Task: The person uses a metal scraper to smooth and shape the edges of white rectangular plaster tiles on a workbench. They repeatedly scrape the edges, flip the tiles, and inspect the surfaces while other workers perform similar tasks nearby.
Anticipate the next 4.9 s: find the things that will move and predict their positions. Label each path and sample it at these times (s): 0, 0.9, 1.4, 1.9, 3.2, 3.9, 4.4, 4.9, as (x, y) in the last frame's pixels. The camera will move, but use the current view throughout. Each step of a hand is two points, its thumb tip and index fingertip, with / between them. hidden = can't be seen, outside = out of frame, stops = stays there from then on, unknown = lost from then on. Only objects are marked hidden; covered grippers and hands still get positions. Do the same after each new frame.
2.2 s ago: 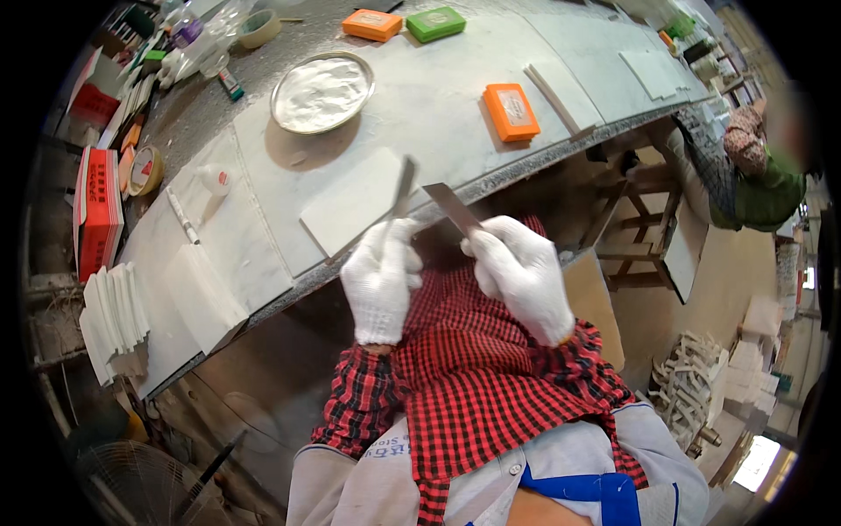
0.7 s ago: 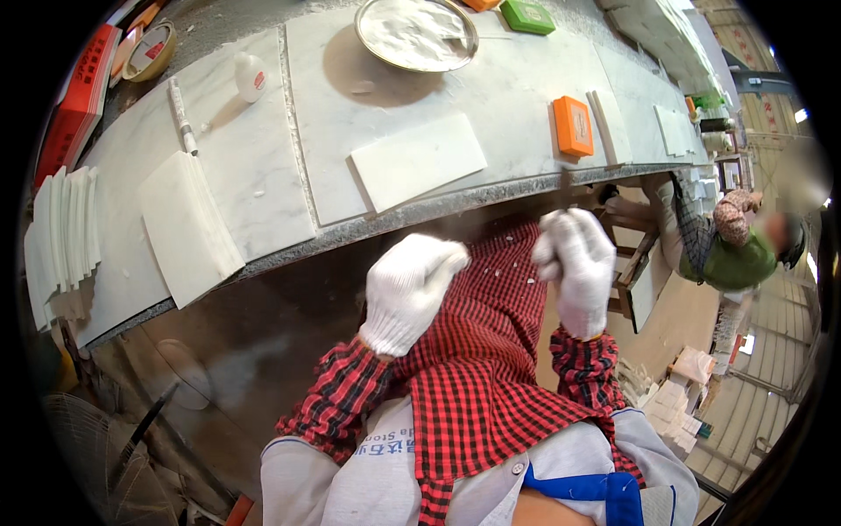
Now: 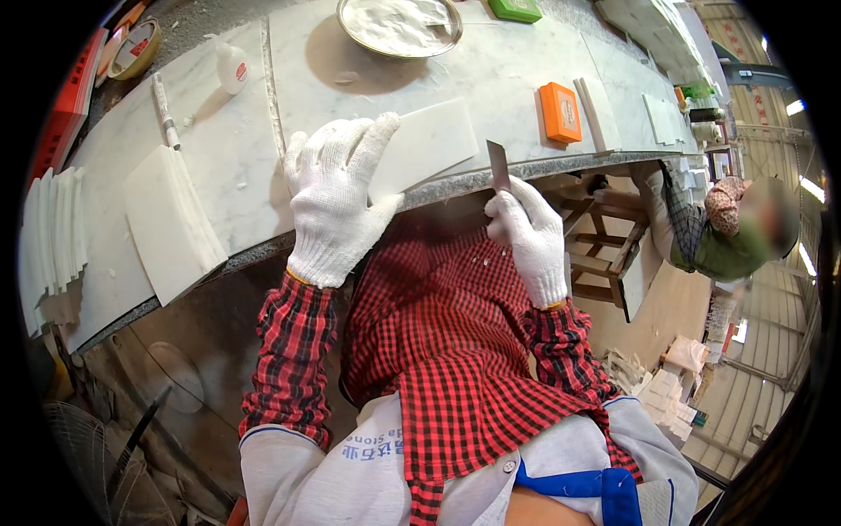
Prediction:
narrow metal scraper blade: (499, 170) (473, 165) (463, 159) (461, 161) (438, 146) (430, 136) (434, 138) (424, 136)
left hand: (385, 195)/(389, 119) (373, 193)/(393, 126) (384, 194)/(376, 112) (382, 188)/(363, 109) (391, 191)/(382, 115) (393, 190)/(386, 116) stops
right hand: (503, 195)/(495, 179) (480, 193)/(475, 166) (468, 188)/(470, 157) (467, 187)/(469, 155) (444, 170)/(443, 149) (441, 159)/(438, 134) stops

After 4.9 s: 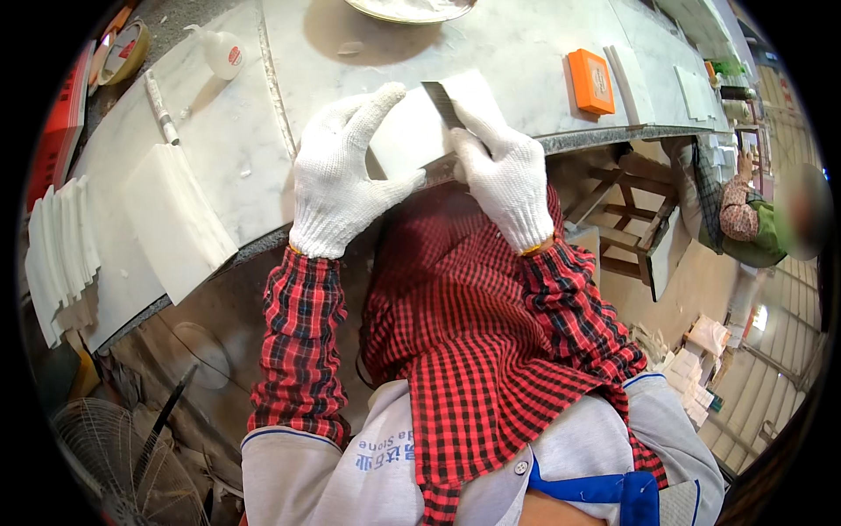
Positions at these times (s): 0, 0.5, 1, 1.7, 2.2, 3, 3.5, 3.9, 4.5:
narrow metal scraper blade: (443, 107) (437, 106) (425, 113) (521, 138) (469, 96) (519, 87) (550, 132) (490, 47) outside
white rectangular tile: (430, 128) (435, 127) (437, 129) (451, 123) (442, 127) (440, 126) (445, 124) (445, 124) (492, 124)
left hand: (409, 165)/(402, 88) (411, 164)/(401, 88) (410, 165)/(400, 87) (401, 165)/(402, 90) (403, 168)/(400, 89) (412, 171)/(405, 94) (410, 136)/(347, 72) (321, 163)/(258, 109) (430, 182)/(396, 92)
right hand: (464, 136)/(458, 108) (453, 134)/(449, 108) (443, 140)/(435, 112) (523, 170)/(520, 139) (478, 122)/(481, 76) (521, 118)/(510, 92) (547, 172)/(561, 123) (513, 92)/(512, 21) (466, 171)/(484, 101)

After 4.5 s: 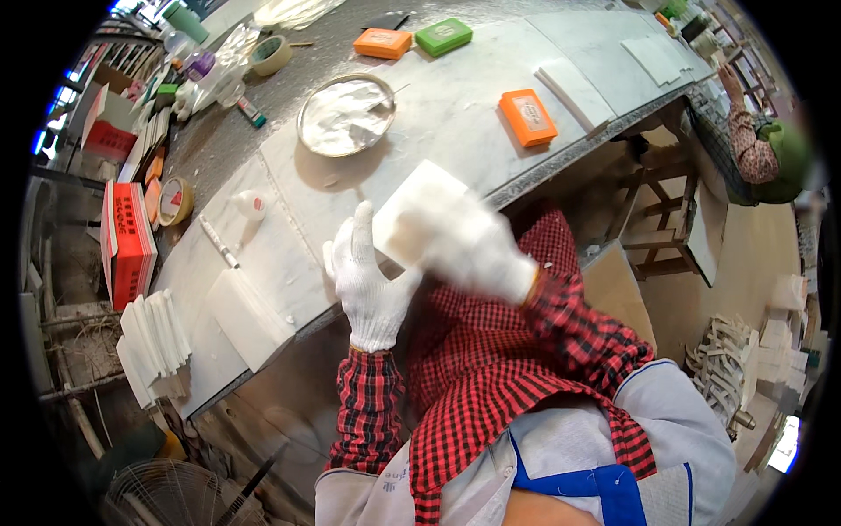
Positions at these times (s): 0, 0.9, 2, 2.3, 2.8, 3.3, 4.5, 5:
white rectangular tile: (418, 210) (500, 229) (605, 150) (586, 98) (575, 85) (568, 79) (573, 93) (573, 93)
left hand: (418, 259)/(365, 205) (474, 283)/(435, 232) (379, 214)/(376, 194) (378, 218)/(372, 200) (378, 217)/(373, 202) (381, 218)/(375, 204) (384, 213)/(378, 198) (473, 277)/(458, 241)
right hand: (417, 248)/(413, 194) (508, 220)/(471, 212) (616, 137)/(601, 131) (594, 81)/(584, 80) (576, 94)/(589, 68) (559, 107)/(572, 74) (599, 153)/(609, 137) (484, 281)/(481, 280)

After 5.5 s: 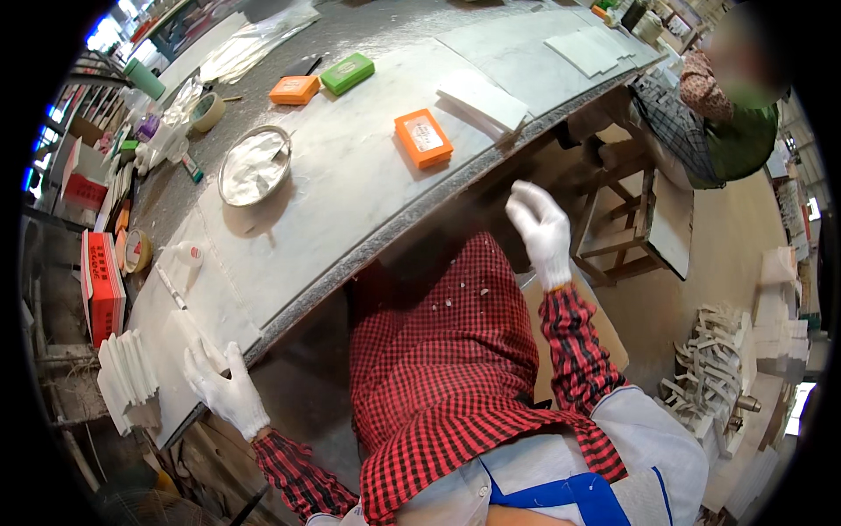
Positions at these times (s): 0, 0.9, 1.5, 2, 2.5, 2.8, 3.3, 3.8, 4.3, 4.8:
white rectangular tile: (193, 348) (193, 339) (354, 285) (363, 299) (385, 304) (388, 299) (396, 305) (365, 296) (325, 281) (302, 264)
left hand: (228, 347)/(194, 338) (217, 354)/(171, 362) (358, 330)/(288, 274) (325, 307)/(316, 292) (324, 306)/(341, 289) (322, 306)/(342, 288) (340, 312)/(339, 295) (365, 329)/(290, 299) (330, 320)/(270, 280) (308, 299)/(255, 267)
right hand: (511, 209)/(515, 190) (464, 259)/(460, 243) (399, 252)/(376, 249) (384, 290)/(392, 259) (428, 251)/(406, 259) (444, 253)/(416, 259) (432, 264)/(411, 263) (405, 261)/(390, 254) (359, 241)/(351, 239) (337, 227)/(340, 217)

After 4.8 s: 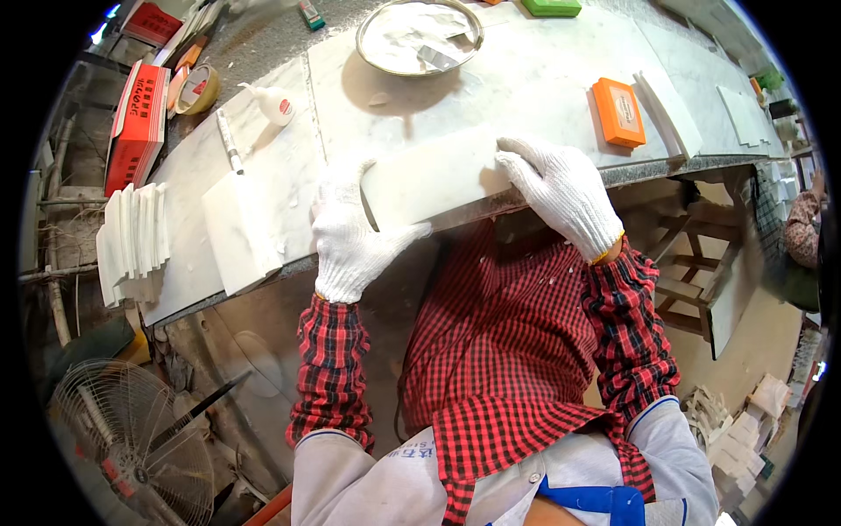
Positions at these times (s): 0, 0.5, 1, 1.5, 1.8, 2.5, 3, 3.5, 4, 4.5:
narrow metal scraper blade: (438, 58) (438, 58) (431, 58) (461, 43) (444, 56) (443, 165) (430, 181) (470, 165) (501, 156) (520, 105)
left hand: (416, 221)/(369, 156) (412, 216)/(374, 152) (406, 219)/(388, 166) (405, 218)/(393, 177) (386, 208)/(351, 157) (341, 178)/(350, 140) (331, 183)/(326, 141) (339, 176)/(341, 143) (346, 174)/(351, 147) (406, 147)/(412, 96)
right hand: (505, 156)/(502, 145) (472, 103)/(494, 39) (454, 66)/(451, 47) (498, 49)/(493, 38) (479, 55)/(475, 46) (492, 167)/(484, 156) (474, 195)/(467, 173) (515, 175)/(509, 161) (539, 180)/(537, 159) (560, 107)/(550, 101)

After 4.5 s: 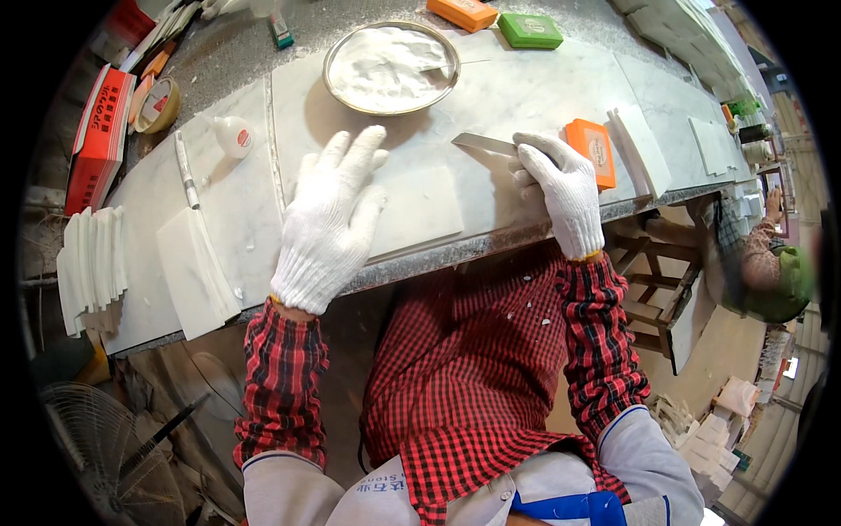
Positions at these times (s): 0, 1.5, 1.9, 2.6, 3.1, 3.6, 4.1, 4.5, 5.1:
narrow metal scraper blade: (486, 146) (464, 125) (465, 123) (454, 187) (476, 192) (464, 190) (453, 203) stops
left hand: (367, 191)/(376, 138) (423, 159)/(430, 99) (416, 168)/(418, 107) (301, 222)/(294, 186) (340, 252)/(318, 188) (351, 269)/(320, 189) stops
right hand: (526, 148)/(516, 139) (498, 121)/(483, 117) (500, 119)/(486, 112) (496, 194)/(488, 175) (509, 215)/(510, 192) (497, 212)/(493, 189) (491, 222)/(480, 201) stops

